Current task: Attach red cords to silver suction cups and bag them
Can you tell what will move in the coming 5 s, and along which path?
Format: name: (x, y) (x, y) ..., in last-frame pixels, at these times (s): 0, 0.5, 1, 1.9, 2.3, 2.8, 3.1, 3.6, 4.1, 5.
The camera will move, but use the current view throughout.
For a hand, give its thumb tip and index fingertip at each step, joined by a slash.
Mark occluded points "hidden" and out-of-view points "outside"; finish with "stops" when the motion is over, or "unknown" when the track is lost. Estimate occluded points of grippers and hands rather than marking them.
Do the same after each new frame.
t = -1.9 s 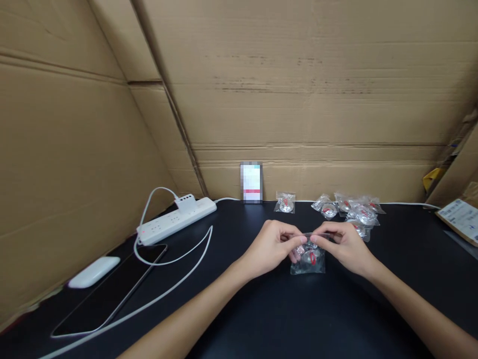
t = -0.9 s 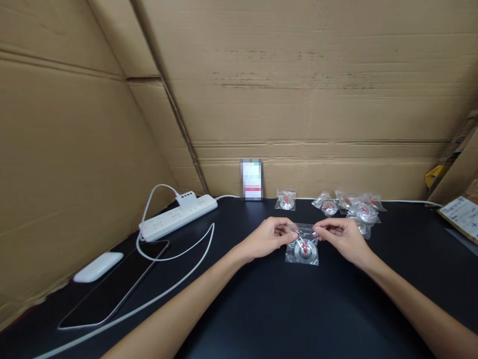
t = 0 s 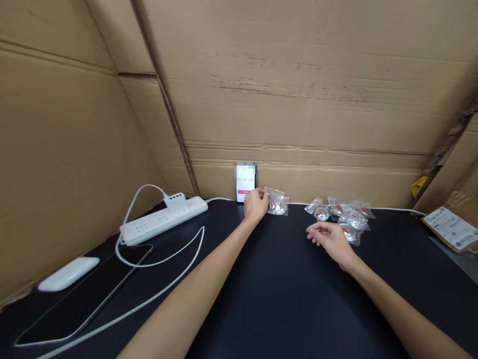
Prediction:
clear plastic bag: (318, 209) (318, 209) (318, 209) (315, 219) (310, 226) (298, 237) (293, 239) (300, 226) (300, 229) (289, 228)
silver suction cup: hidden hidden hidden hidden hidden hidden (292, 244) (286, 232) (287, 228) hidden
left hand: (267, 193)/(268, 194) (271, 217)/(277, 211) (283, 218)/(279, 200) (297, 220)/(291, 206) (302, 225)/(299, 215) (303, 233)/(308, 235) (295, 229)/(303, 230) (298, 232)/(293, 227) (297, 227)/(297, 225) (282, 218)/(281, 225)
right hand: (308, 228)/(307, 233) (306, 230)/(306, 235) (307, 231)/(306, 236) (317, 229)/(314, 218) (311, 235)/(309, 226) (308, 238)/(304, 227) (313, 237)/(304, 235) (324, 219)/(323, 226) (312, 227)/(308, 226) (316, 225)/(314, 229)

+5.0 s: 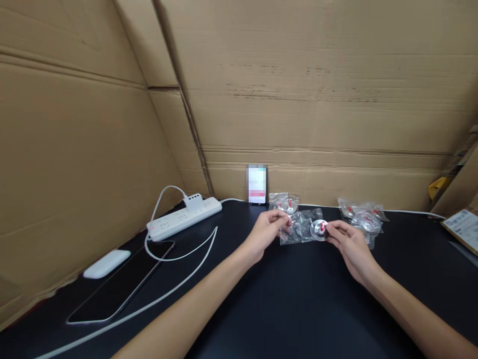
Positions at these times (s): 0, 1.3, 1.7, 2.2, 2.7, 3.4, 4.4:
clear plastic bag: (300, 226) (252, 225) stops
silver suction cup: hidden (303, 245) (287, 236) hidden hidden (297, 236) (296, 236)
silver suction cup: (319, 229) (318, 240) (323, 241) (318, 245) (311, 250) hidden hidden
left hand: (293, 217)/(291, 224) (311, 248)/(314, 225) (291, 221)/(299, 224) (310, 225)/(314, 249) (318, 234)/(316, 252) (304, 234)/(304, 239) (295, 237)/(299, 224)
right hand: (327, 224)/(325, 228) (315, 234)/(321, 237) (321, 236)/(319, 239) (307, 252)/(302, 254) (314, 247)/(313, 258) (318, 240)/(321, 249) (324, 237)/(316, 243)

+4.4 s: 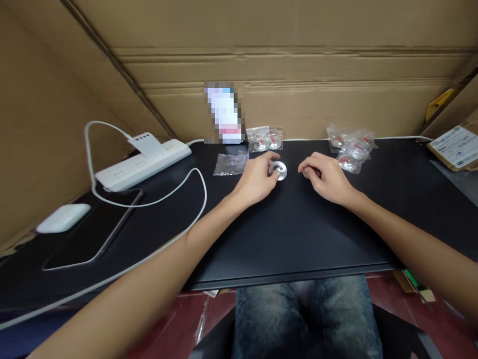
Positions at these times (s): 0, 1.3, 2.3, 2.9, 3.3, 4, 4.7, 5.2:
silver suction cup: (279, 171) hidden (279, 174) (274, 167) (277, 165) (289, 165) (293, 167) (294, 167)
red cord: hidden (312, 167) hidden (319, 165) (313, 155) (299, 163) (304, 166) (302, 167)
left hand: (278, 171)/(281, 158) (299, 184)/(302, 170) (280, 172)/(279, 171) (271, 165)/(273, 164) (277, 163)/(279, 167) (292, 166)/(296, 164) (297, 171)/(301, 163) (300, 170)/(302, 163)
right hand: (308, 167)/(299, 174) (302, 165)/(303, 175) (315, 165)/(313, 168) (315, 166)/(315, 168) (312, 156)/(312, 157) (301, 164)/(296, 163) (302, 167)/(296, 169) (301, 169)/(296, 172)

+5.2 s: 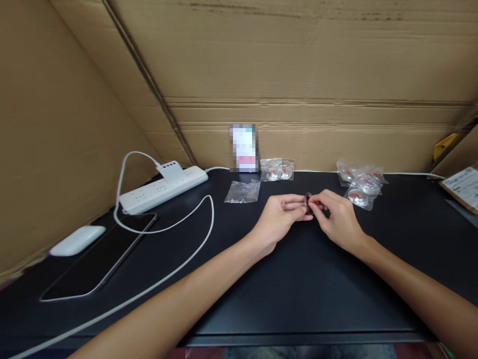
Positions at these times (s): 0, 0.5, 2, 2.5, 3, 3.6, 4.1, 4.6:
silver suction cup: (308, 203) (305, 203) (307, 209) (303, 201) (284, 199) (285, 199) hidden hidden
silver suction cup: (311, 206) (311, 206) (311, 206) (311, 206) (311, 206) (311, 206) (308, 211) (299, 196)
red cord: (314, 202) (313, 204) (306, 209) (303, 200) hidden hidden hidden hidden
red cord: hidden hidden hidden hidden hidden (321, 195) (310, 205) (311, 198)
left hand: (314, 208)/(315, 199) (309, 203)/(306, 201) (304, 202)/(302, 203) (307, 203)/(311, 197) (286, 199)/(284, 201) (283, 198)/(284, 191) (308, 212)/(306, 207) (300, 197)/(305, 198)
right hand: (314, 205)/(309, 207) (313, 205)/(306, 206) (308, 206)/(307, 205) (313, 201)/(307, 194) (331, 198)/(327, 197) (325, 197)/(323, 197) (315, 204)/(309, 207) (317, 201)/(311, 201)

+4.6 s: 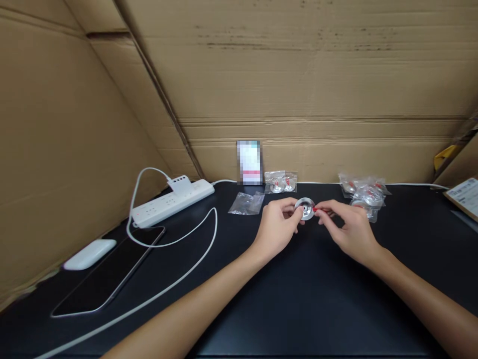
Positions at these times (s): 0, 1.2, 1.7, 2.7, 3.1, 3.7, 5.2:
silver suction cup: hidden hidden hidden (290, 212) (294, 208) (307, 206) (306, 210)
silver suction cup: (304, 208) (311, 216) (313, 215) (317, 210) (318, 205) (315, 203) (320, 206)
red cord: (315, 209) (319, 217) (318, 221) (317, 210) (319, 204) (317, 198) (316, 205)
left hand: (305, 208)/(310, 210) (312, 217)/(314, 218) (309, 215)/(309, 221) (290, 211)/(290, 210) (299, 211)/(297, 208) (303, 203)/(312, 201) (305, 206)/(307, 198)
right hand: (321, 213)/(316, 212) (317, 218)/(310, 220) (308, 225)/(309, 209) (321, 205)/(317, 209) (325, 199)/(317, 204) (316, 218)/(310, 203) (321, 210)/(319, 197)

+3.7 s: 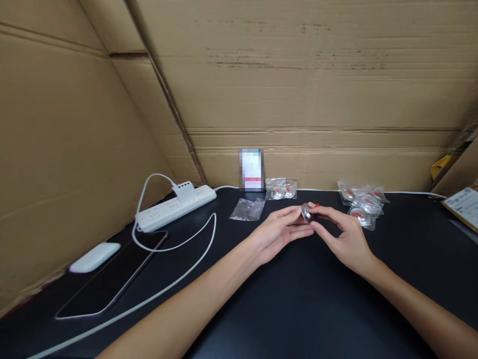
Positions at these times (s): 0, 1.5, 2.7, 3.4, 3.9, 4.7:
silver suction cup: (305, 212) (305, 217) (298, 250) (301, 263) (298, 243) (302, 226)
silver suction cup: (314, 210) (319, 213) (302, 253) (304, 266) (302, 245) (308, 222)
red cord: hidden hidden (295, 241) (305, 253) hidden hidden
red cord: (315, 205) (315, 212) (303, 257) (301, 271) (302, 251) (313, 225)
left hand: (302, 210)/(311, 208) (304, 213)/(306, 205) (297, 256)/(314, 229) (300, 269)/(317, 242) (300, 241)/(313, 227) (302, 214)/(310, 221)
right hand: (315, 224)/(308, 210) (319, 217)/(317, 204) (308, 256)/(297, 252) (308, 271)/(301, 261) (310, 251)/(309, 247) (314, 223)/(311, 227)

